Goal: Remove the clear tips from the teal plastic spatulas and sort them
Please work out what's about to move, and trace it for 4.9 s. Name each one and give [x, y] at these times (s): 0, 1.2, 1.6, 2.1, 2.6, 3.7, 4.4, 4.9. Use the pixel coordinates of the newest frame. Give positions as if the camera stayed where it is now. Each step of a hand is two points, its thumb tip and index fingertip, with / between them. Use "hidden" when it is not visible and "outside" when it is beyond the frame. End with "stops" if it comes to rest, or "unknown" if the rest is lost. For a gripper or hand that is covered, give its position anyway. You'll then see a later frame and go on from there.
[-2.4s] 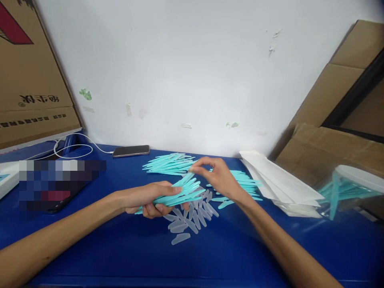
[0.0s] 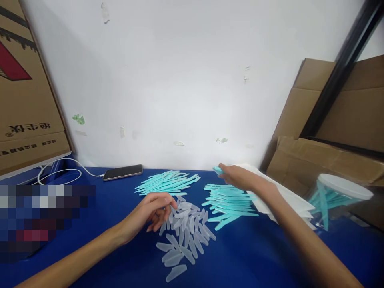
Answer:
left hand: [173, 195]/[177, 211] [165, 199]/[167, 191] [161, 195]/[166, 185] [161, 195]/[166, 188] [163, 195]/[166, 188] [164, 196]/[166, 187] [157, 189]/[158, 186] [163, 191]/[164, 185]
right hand: [222, 177]/[220, 175] [213, 181]/[209, 179] [199, 186]/[193, 176] [194, 188]/[195, 183] [195, 192]/[192, 182] [181, 182]/[184, 187] [159, 173]/[163, 176] [156, 166]/[154, 181]

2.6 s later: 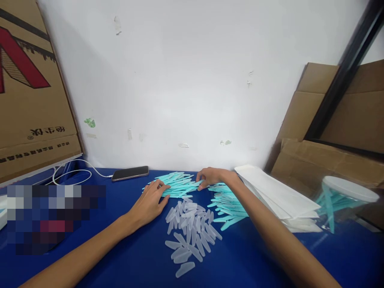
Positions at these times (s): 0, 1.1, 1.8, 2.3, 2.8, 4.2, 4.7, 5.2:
bunch of teal plastic spatulas: hidden hidden [165, 183] [167, 185] [170, 183] [174, 194] [171, 191] [177, 198]
clear plastic tip: hidden hidden hidden hidden hidden [189, 186] [198, 177] hidden
left hand: [170, 195]/[172, 188] [170, 196]/[172, 187] [165, 188]/[164, 186] [171, 191]/[171, 185] [171, 188]/[169, 195] [175, 189]/[175, 200] [176, 188]/[171, 199] [179, 197]/[180, 214]
right hand: [200, 193]/[197, 183] [187, 183]/[190, 187] [168, 174]/[170, 177] [165, 167]/[163, 181] [170, 170]/[177, 180] [189, 189]/[193, 201] [201, 174]/[199, 181] [194, 183]/[186, 186]

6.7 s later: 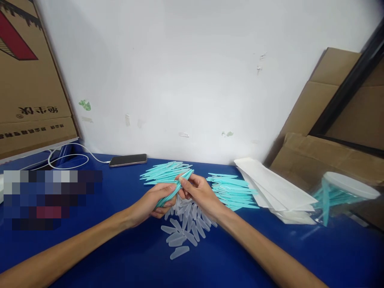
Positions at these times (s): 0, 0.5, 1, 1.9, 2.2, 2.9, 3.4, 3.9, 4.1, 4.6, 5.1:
bunch of teal plastic spatulas: [175, 189] [218, 160] [229, 161] hidden hidden hidden hidden hidden hidden hidden hidden
bunch of teal plastic spatulas: hidden hidden hidden hidden [169, 175] [169, 173] [181, 183] [179, 187] [179, 184] stops
left hand: [178, 184]/[181, 198] [166, 173]/[170, 182] [164, 175]/[166, 181] [166, 184]/[165, 184] [162, 182]/[163, 184] [160, 180]/[161, 183] [172, 186]/[170, 193] [181, 193]/[178, 190] [179, 190]/[178, 192] [180, 186]/[176, 200] [180, 187]/[170, 209]
right hand: [181, 178]/[175, 184] [219, 151]/[216, 156] [226, 164]/[227, 167] [217, 177]/[219, 177] [213, 175]/[215, 176] [201, 169]/[195, 160] [204, 161]/[188, 166] [193, 169]/[180, 174] [199, 165]/[184, 168] [186, 175]/[184, 175] [189, 173]/[185, 174]

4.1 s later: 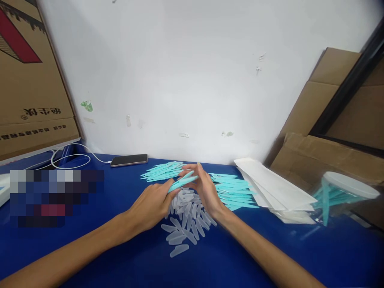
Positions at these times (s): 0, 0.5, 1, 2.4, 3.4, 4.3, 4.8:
bunch of teal plastic spatulas: [179, 183] [177, 181] [178, 181] [162, 170] [167, 175] [179, 193] [180, 190]
left hand: [179, 189]/[177, 191] [180, 185]/[176, 199] [180, 186]/[170, 208] [170, 174]/[170, 179] [172, 178]/[163, 189] [179, 188]/[176, 209] [179, 187]/[177, 207]
right hand: [198, 165]/[183, 168] [185, 174]/[183, 175] [188, 172]/[184, 173] [198, 166]/[196, 172] [201, 168]/[198, 175] [199, 169]/[198, 171] [193, 182]/[187, 181]

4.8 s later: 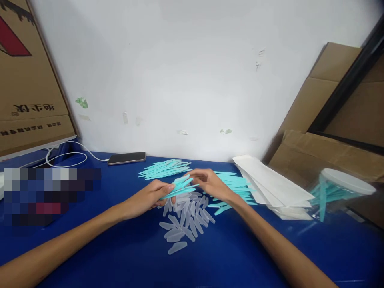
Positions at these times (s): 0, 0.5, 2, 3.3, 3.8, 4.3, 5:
bunch of teal plastic spatulas: [178, 188] [179, 192] [186, 173] [226, 171] hidden hidden hidden
left hand: [176, 185]/[174, 205] [179, 188]/[173, 210] [176, 184]/[182, 198] [156, 176]/[164, 174] [156, 175]/[160, 174] [147, 179]/[155, 176] [149, 170]/[151, 172]
right hand: [191, 179]/[185, 178] [186, 180]/[184, 187] [194, 161]/[186, 167] [218, 163]/[218, 168] [208, 165]/[210, 169] [200, 168]/[203, 173] [200, 165]/[196, 161]

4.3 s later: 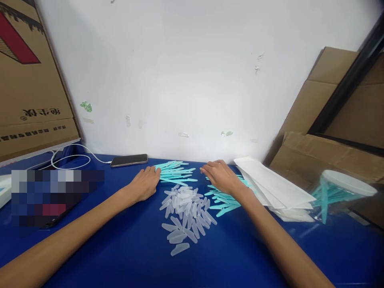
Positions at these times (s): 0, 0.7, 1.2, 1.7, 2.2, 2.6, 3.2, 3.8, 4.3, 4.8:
bunch of teal plastic spatulas: [167, 170] [166, 164] [171, 166] [182, 174] [185, 183] [185, 182] [180, 182] [173, 187] [176, 187] [171, 177]
clear plastic tip: hidden hidden hidden hidden hidden hidden hidden hidden [188, 182] [202, 168]
left hand: [150, 180]/[158, 178] [152, 172]/[154, 174] [162, 176]/[163, 178] [174, 184]/[175, 183] [184, 193]/[183, 197] [184, 194]/[185, 195] [175, 188]/[171, 197] [166, 189]/[164, 194] [178, 193]/[175, 186] [171, 180]/[170, 183]
right hand: [202, 170]/[205, 175] [202, 167]/[198, 163] [189, 179]/[190, 155] [197, 167]/[202, 149] [201, 166]/[192, 165] [199, 161]/[191, 163] [206, 159]/[189, 168] [179, 186]/[174, 180] [186, 182]/[181, 184] [202, 167]/[196, 173]

